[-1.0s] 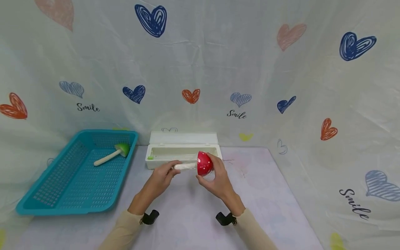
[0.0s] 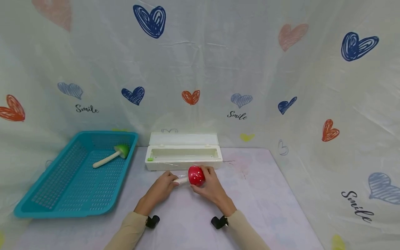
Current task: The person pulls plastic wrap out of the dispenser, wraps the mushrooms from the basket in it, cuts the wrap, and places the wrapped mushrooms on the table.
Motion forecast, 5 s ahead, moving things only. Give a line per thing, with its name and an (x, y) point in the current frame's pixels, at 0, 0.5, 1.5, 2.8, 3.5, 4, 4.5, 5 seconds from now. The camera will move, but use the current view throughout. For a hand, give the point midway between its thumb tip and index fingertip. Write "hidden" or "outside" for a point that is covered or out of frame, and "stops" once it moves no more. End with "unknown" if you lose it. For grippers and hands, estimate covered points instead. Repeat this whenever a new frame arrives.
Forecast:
clear plastic wrap sheet: (181, 174) (179, 178) (171, 177) stops
green slide cutter: (150, 160) (150, 160) (150, 160) (151, 158) (155, 158) (164, 159) (165, 159) (168, 159)
left hand: (176, 185) (164, 174) (154, 159) (151, 159) (152, 159) (152, 159) (152, 162) (152, 163)
right hand: (192, 178) (191, 178) (171, 160) (147, 160) (152, 160) (161, 160) (161, 160) (166, 161)

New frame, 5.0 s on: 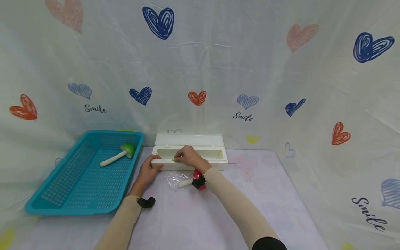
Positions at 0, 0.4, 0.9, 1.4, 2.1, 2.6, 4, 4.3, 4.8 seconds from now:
green slide cutter: (174, 160) (179, 160) (187, 160) (193, 160) (202, 160) (209, 159) (221, 159) (224, 159) (224, 160)
right hand: (171, 161) (176, 161) (185, 161) (192, 161) (201, 161) (207, 161) (221, 161) (225, 161) (213, 169)

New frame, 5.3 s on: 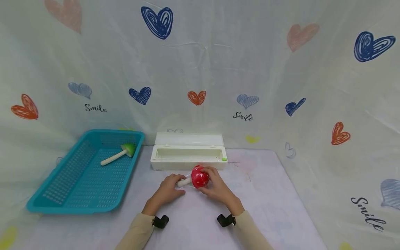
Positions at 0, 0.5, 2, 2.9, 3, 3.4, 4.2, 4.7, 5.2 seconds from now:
red-capped toy mushroom: (196, 178) (196, 184) (188, 178) (192, 184) (193, 185) (192, 184) (201, 185) (217, 182) (231, 179)
clear plastic wrap sheet: (188, 179) (189, 187) (184, 181) (188, 186) (188, 187) (187, 187) (196, 187) (213, 184) (226, 179)
left hand: (183, 188) (180, 191) (175, 189) (172, 193) (173, 193) (171, 192) (182, 194) (198, 194) (212, 188)
right hand: (197, 182) (198, 185) (197, 180) (203, 177) (203, 177) (202, 179) (211, 181) (228, 179) (243, 178)

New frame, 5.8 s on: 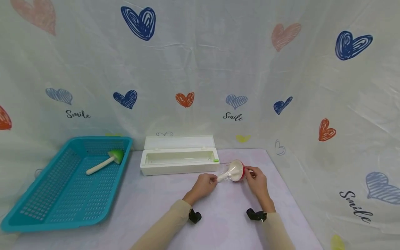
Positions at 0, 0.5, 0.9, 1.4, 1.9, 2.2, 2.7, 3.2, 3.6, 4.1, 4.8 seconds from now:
red-capped toy mushroom: (233, 172) (241, 165) (246, 163) (247, 163) (244, 166) (246, 166) stops
clear plastic wrap sheet: (229, 175) (237, 167) (241, 166) (241, 168) (236, 171) (241, 170) stops
left hand: (215, 183) (224, 179) (231, 179) (223, 180) (199, 168) (183, 161) (167, 162) (165, 163) stops
right hand: (244, 171) (249, 165) (254, 163) (255, 162) (246, 153) (231, 148) (204, 154) (197, 162) stops

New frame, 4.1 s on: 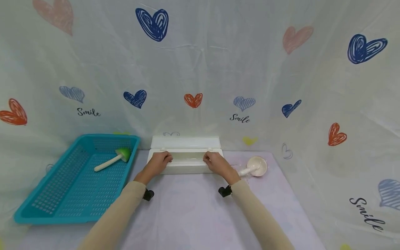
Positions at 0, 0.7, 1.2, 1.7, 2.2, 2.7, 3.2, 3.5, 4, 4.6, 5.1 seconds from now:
left hand: (169, 160) (170, 159) (169, 161) (169, 161) (170, 156) (166, 160) (157, 158) (157, 156) (153, 158) (151, 159) (166, 171)
right hand: (202, 161) (202, 161) (202, 160) (202, 159) (204, 156) (205, 156) (210, 158) (212, 155) (213, 155) (216, 157) (216, 158)

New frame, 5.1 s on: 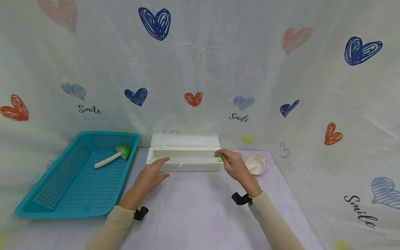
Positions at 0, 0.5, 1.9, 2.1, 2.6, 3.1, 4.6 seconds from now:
clear plastic wrap sheet: (189, 159) (188, 160) (189, 181) (188, 187) (188, 191) (188, 188) (184, 187)
left hand: (165, 169) (154, 165) (154, 191) (157, 202) (160, 209) (161, 203) (120, 141)
right hand: (215, 156) (217, 159) (219, 189) (215, 198) (211, 204) (210, 197) (202, 192)

